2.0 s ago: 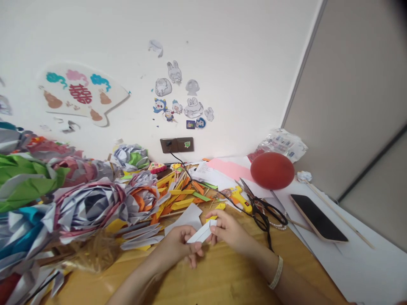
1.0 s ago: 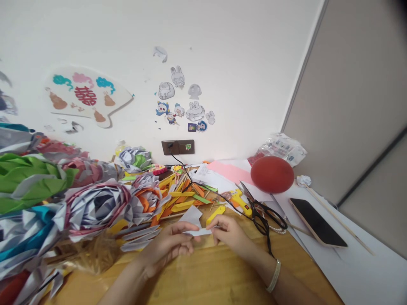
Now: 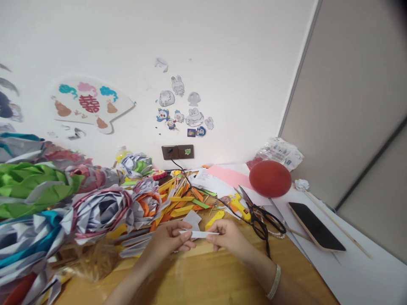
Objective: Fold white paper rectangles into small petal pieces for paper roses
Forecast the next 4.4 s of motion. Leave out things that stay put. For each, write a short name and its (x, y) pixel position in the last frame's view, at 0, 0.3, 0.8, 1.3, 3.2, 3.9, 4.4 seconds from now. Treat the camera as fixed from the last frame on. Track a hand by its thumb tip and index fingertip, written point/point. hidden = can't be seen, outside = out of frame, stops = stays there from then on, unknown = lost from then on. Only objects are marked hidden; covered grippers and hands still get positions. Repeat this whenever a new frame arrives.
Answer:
white paper rectangle: (190, 222) (190, 222) (190, 222) (190, 222) (188, 229) (188, 230) (200, 237)
left hand: (193, 232)/(191, 229) (190, 229)/(191, 228) (188, 227)/(189, 224) (186, 226)/(183, 220) (184, 235)/(186, 229) (182, 222)/(184, 228) unknown
right hand: (205, 238)/(208, 237) (210, 230)/(208, 230) (211, 226)/(211, 236) (209, 234)/(214, 247) (212, 238)/(214, 246) (210, 237)/(207, 241) (200, 243)/(201, 244)

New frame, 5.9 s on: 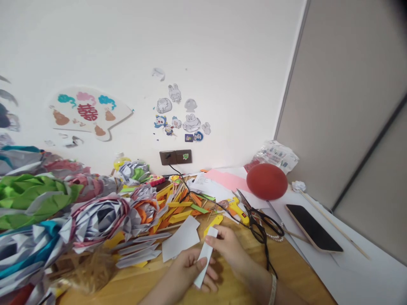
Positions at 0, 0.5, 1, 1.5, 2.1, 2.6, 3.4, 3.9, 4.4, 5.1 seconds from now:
white paper rectangle: (205, 257) (205, 259) (204, 258) (201, 261) (200, 257) (203, 242) (197, 232) (194, 235) (192, 230) (197, 237)
left hand: (212, 256)/(213, 266) (209, 255)/(215, 266) (215, 268)/(214, 269) (211, 255)/(210, 271) (210, 256)/(207, 272) (210, 258)/(207, 265) (181, 224)/(182, 232) (204, 245)/(202, 257) (200, 242)/(197, 251) (202, 250)/(200, 255)
right hand: (205, 238)/(212, 242) (205, 240)/(210, 242) (204, 240)/(211, 244) (200, 242)/(209, 246) (208, 229)/(206, 236) (203, 236)/(208, 244) (208, 238)/(211, 251) (201, 260)/(201, 258) (204, 258)/(202, 259) (206, 255)/(206, 261)

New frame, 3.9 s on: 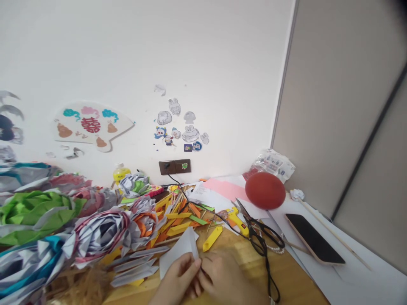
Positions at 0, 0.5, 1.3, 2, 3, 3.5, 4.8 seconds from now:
white paper rectangle: (193, 248) (191, 244) (196, 251) (196, 250) (195, 249) (196, 246) (204, 282)
left hand: (203, 259)/(201, 273) (199, 256)/(196, 267) (201, 265)/(199, 271) (205, 269)/(202, 270) (206, 273)/(204, 266) (192, 256)/(190, 261) (195, 252)/(192, 268)
right hand: (200, 276)/(200, 273) (203, 273)/(201, 274) (205, 271)/(205, 278) (202, 268)/(202, 261) (203, 257)/(202, 254) (212, 250)/(204, 244) (202, 256)/(195, 257)

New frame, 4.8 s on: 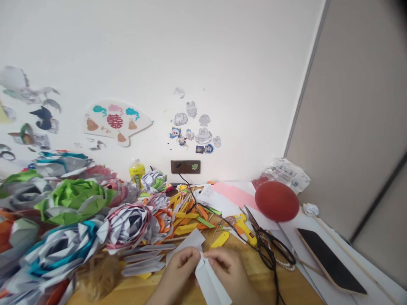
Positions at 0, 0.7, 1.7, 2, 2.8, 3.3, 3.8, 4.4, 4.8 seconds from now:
white paper rectangle: (211, 281) (217, 285) (217, 283) (211, 285) (203, 246) (205, 244) (205, 248) (211, 241) (207, 237)
left hand: (204, 250)/(200, 265) (209, 255)/(202, 266) (210, 253)/(207, 261) (204, 250)/(201, 263) (208, 254)/(206, 266) (210, 255)/(209, 268) (216, 265)/(214, 276) (204, 251)/(199, 263) (195, 246)/(196, 252)
right hand: (210, 255)/(203, 255) (210, 257)/(210, 260) (214, 253)/(219, 267) (211, 257)/(221, 272) (206, 270)/(206, 266) (207, 256)/(209, 271) (208, 254)/(213, 270) (208, 256)/(210, 273) (218, 256)/(214, 259)

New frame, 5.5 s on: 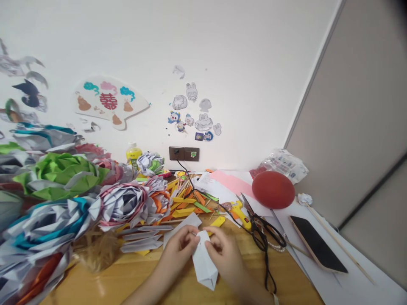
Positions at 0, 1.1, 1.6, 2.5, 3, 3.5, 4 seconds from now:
white paper rectangle: (204, 260) (205, 270) (202, 273) (201, 243) (201, 244) (201, 245) (204, 248)
right hand: (206, 244)/(201, 233) (204, 243)/(203, 247) (201, 245)/(206, 257) (209, 239)/(206, 239) (212, 237)/(204, 236) (210, 237)/(205, 230) (209, 240)/(207, 241)

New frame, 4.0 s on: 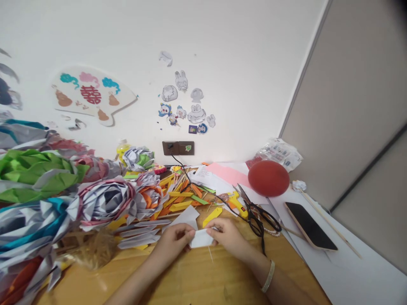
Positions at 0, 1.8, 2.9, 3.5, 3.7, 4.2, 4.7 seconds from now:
white paper rectangle: (202, 239) (203, 241) (203, 219) (198, 218) stops
left hand: (198, 231)/(195, 241) (198, 232)/(191, 243) (193, 227)/(188, 222) (186, 225)/(183, 225) (187, 224)/(184, 225) (189, 223)/(187, 228) (191, 224)/(189, 231)
right hand: (207, 231)/(205, 231) (212, 231)/(215, 240) (213, 215)/(219, 215) (209, 226)/(212, 219) (208, 228)/(210, 221) (212, 222)/(213, 225) (210, 218)/(214, 221)

